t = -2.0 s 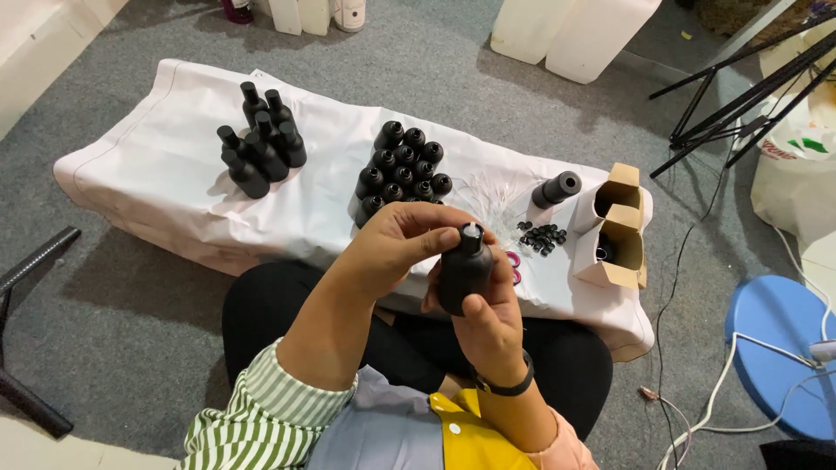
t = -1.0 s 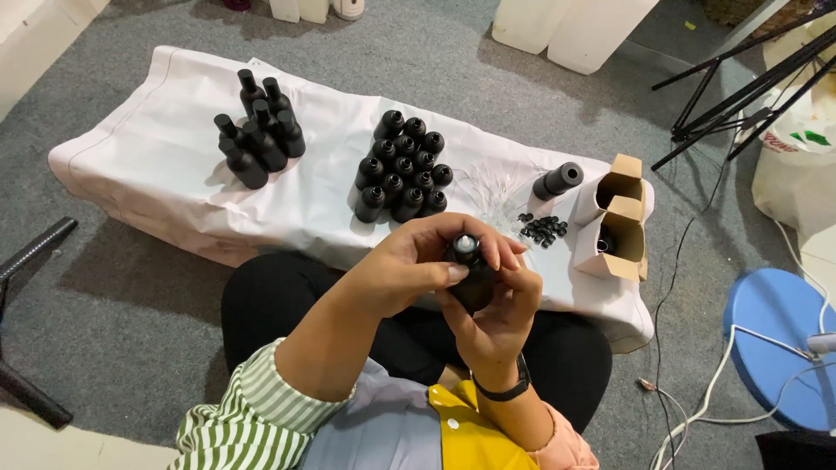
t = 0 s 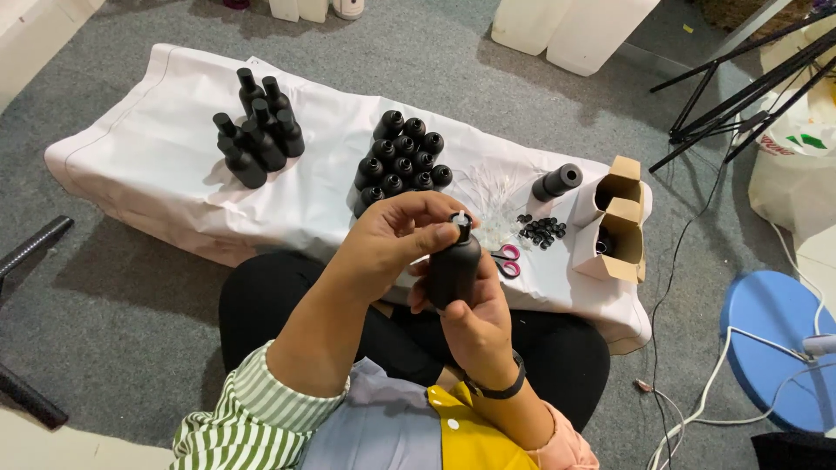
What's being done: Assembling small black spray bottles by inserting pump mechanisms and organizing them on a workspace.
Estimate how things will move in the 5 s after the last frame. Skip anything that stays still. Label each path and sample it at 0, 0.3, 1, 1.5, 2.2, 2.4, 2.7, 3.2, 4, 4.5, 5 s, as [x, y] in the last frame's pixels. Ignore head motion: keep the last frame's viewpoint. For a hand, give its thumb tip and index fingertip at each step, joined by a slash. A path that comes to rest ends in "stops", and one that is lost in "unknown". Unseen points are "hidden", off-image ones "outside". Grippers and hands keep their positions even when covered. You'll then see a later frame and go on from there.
black spray bottle: [453, 266] [452, 263] [450, 258] [411, 236] [379, 221] [377, 219] [376, 225] [398, 244] [424, 253] stops
small black spray nozzle: hidden hidden hidden hidden hidden hidden [537, 201] [507, 232] [480, 240] stops
left hand: [450, 227]/[453, 226] [446, 214]/[451, 218] [453, 229]/[476, 230] [403, 221]/[423, 204] [365, 193]/[394, 184] [362, 188]/[391, 185] [365, 194]/[390, 194] [406, 234]/[417, 209] [452, 272]/[452, 236] [450, 272]/[450, 241] [448, 272]/[446, 247]
right hand: [455, 307]/[450, 247] [481, 279]/[432, 250] [497, 260]/[428, 274] [483, 246]/[487, 238] [525, 222]/[526, 216] [526, 220]/[530, 215] [533, 204]/[539, 193] [518, 237]/[511, 219] [491, 244]/[491, 232] [480, 247]/[481, 235] [485, 242]/[483, 229]

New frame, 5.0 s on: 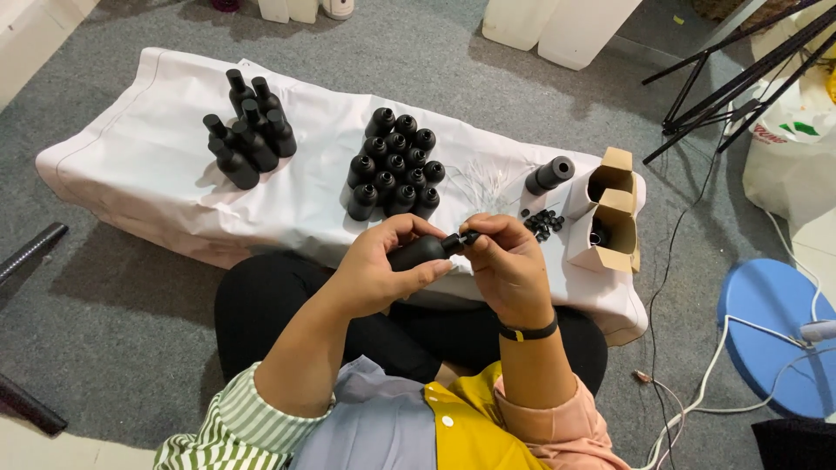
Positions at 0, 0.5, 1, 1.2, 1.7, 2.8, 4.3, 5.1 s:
black spray bottle: [418, 253] [417, 251] [414, 255] [413, 258] [407, 282] [430, 247] [443, 254] [454, 258]
small black spray nozzle: [470, 238] [465, 235] [460, 238] [458, 242] [451, 255] [470, 219] [443, 228] [455, 216]
left hand: [442, 268]/[440, 243] [441, 266]/[437, 243] [438, 269]/[434, 247] [437, 270]/[434, 252] [430, 274]/[433, 264] [467, 270]/[447, 220] [460, 258]/[443, 223] [460, 211]/[460, 200]
right hand: [480, 237]/[477, 225] [477, 237]/[476, 228] [465, 240]/[469, 235] [459, 246]/[462, 238] [449, 260]/[453, 255] [432, 329]/[473, 208] [429, 252]/[447, 218] [438, 253]/[457, 205]

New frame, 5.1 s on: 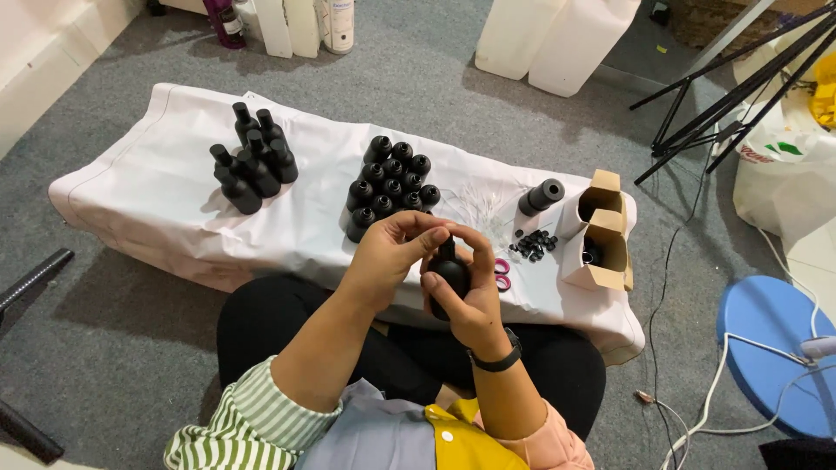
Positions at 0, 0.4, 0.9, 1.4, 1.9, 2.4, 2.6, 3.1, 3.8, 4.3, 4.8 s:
black spray bottle: [447, 278] [451, 283] [448, 284] [442, 277] [442, 273] [443, 258] [435, 260] [434, 267] [440, 289] [439, 271] [438, 256]
small black spray nozzle: [447, 238] [454, 243] [449, 239] [445, 235] [446, 228] [470, 230] [477, 245] [479, 248] [478, 251] [473, 242] [441, 218]
left hand: [452, 233]/[452, 222] [458, 232]/[450, 246] [455, 256]/[448, 244] [440, 238]/[444, 231] [439, 236]/[445, 222] [446, 266]/[453, 244] [447, 283]/[441, 243] [447, 289]/[439, 254] [420, 249]/[457, 305] [460, 299]/[435, 262] [435, 262]/[442, 245]
right hand: [431, 273]/[449, 227] [438, 275]/[455, 231] [434, 279]/[450, 250] [425, 273]/[466, 210] [452, 271]/[445, 244] [478, 260]/[487, 205] [483, 259]/[479, 230] [489, 259]/[483, 235] [477, 266]/[458, 254] [485, 256]/[464, 246] [431, 291]/[464, 232]

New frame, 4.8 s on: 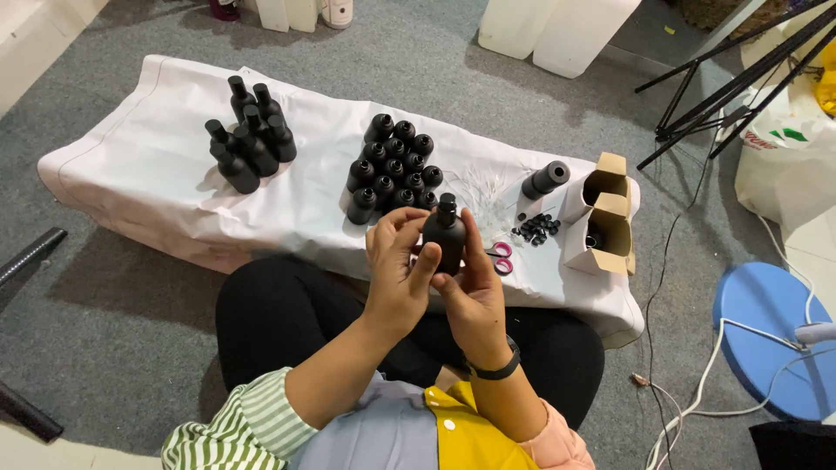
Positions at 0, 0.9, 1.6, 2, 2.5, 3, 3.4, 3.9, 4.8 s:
black spray bottle: [443, 240] [463, 252] [456, 248] [386, 224] [363, 222] [404, 225] [397, 225] stops
small black spray nozzle: [447, 201] [471, 201] [472, 201] [405, 199] [386, 180] [432, 198] [442, 201] [429, 197] [414, 184]
left hand: [441, 245]/[447, 229] [460, 246]/[463, 209] [458, 262]/[461, 208] [385, 213]/[401, 202] [337, 207]/[392, 207] [427, 256]/[413, 196] [418, 240]/[408, 197] [422, 252]/[403, 194] [389, 221]/[401, 200]
right hand: [435, 275]/[469, 216] [496, 255]/[456, 258] [489, 256]/[450, 255] [519, 247]/[514, 229] [588, 246]/[590, 228] [583, 241]/[588, 224] [586, 241]/[591, 227] [599, 239]/[598, 221] [551, 205]/[535, 192]

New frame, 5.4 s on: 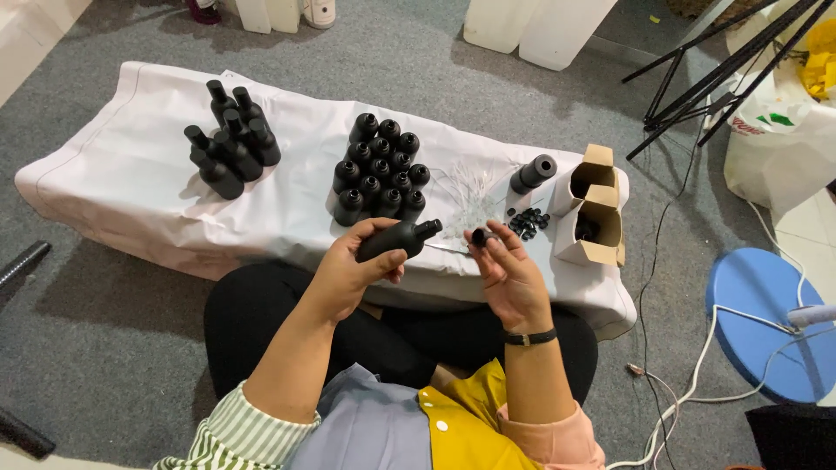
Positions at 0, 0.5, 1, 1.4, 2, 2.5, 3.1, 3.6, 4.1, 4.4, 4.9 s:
black spray bottle: [393, 242] [397, 243] [394, 247] [394, 249] [398, 254] [391, 243] [403, 254] [405, 251] [406, 251] [406, 254] [407, 259]
small black spray nozzle: [436, 226] [449, 241] [436, 244] [435, 242] [454, 256] [446, 239] hidden hidden hidden hidden hidden
black bottle cap: [481, 238] [476, 243] [490, 244] [480, 252] [469, 256] [480, 244] [462, 255] [465, 254] [463, 257] [465, 260] [468, 266]
left hand: [404, 253]/[399, 227] [403, 253]/[398, 225] [382, 227]/[392, 238] [375, 221]/[392, 244] [410, 252]/[399, 238] [405, 258]/[387, 223] [421, 276]/[404, 232] [424, 278]/[402, 232] [424, 277]/[401, 233] [423, 281]/[402, 235] [427, 292]/[408, 239]
right hand: [493, 243]/[492, 226] [476, 256]/[482, 237] [506, 253]/[499, 230] [499, 255]/[504, 253] [440, 265]/[446, 235] [468, 254]/[478, 224] [455, 264]/[463, 247] [466, 263]/[473, 244] [462, 266]/[470, 243] [462, 269]/[471, 247] [470, 267]/[467, 251]

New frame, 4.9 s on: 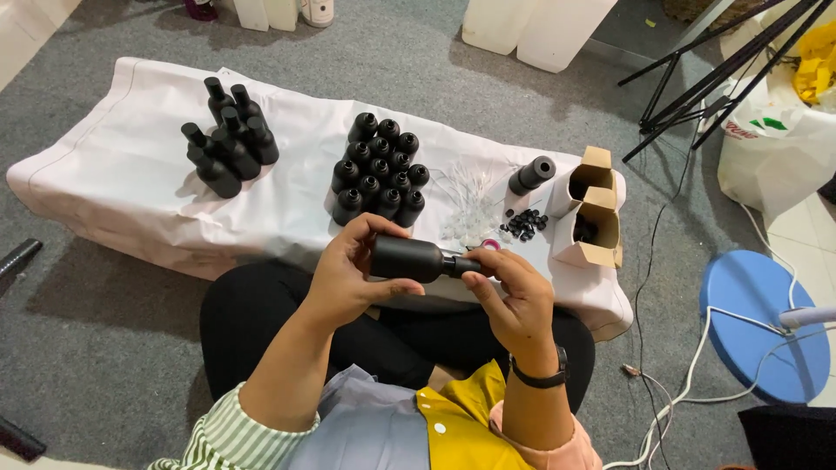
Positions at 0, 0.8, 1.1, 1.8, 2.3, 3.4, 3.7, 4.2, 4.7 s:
black spray bottle: [408, 260] [416, 270] [405, 258] [408, 263] [413, 262] [415, 265] [417, 266] [460, 252] [447, 275]
black bottle cap: [468, 268] [473, 282] [467, 266] [471, 269] [475, 268] [473, 270] [475, 273] [502, 227] [449, 239]
left hand: [427, 293]/[409, 239] [434, 308]/[424, 250] [421, 293]/[405, 238] [424, 286]/[403, 244] [430, 279]/[407, 250] [433, 284]/[405, 258] [433, 286]/[405, 261] [433, 241]/[448, 259] [466, 215]/[498, 219]
right hand: [471, 268]/[467, 252] [489, 265]/[471, 300] [470, 276]/[473, 234] [475, 272]/[473, 263] [482, 269]/[474, 264] [477, 270]/[472, 262] [476, 271]/[473, 260] [449, 271]/[458, 236] [435, 284]/[444, 245]

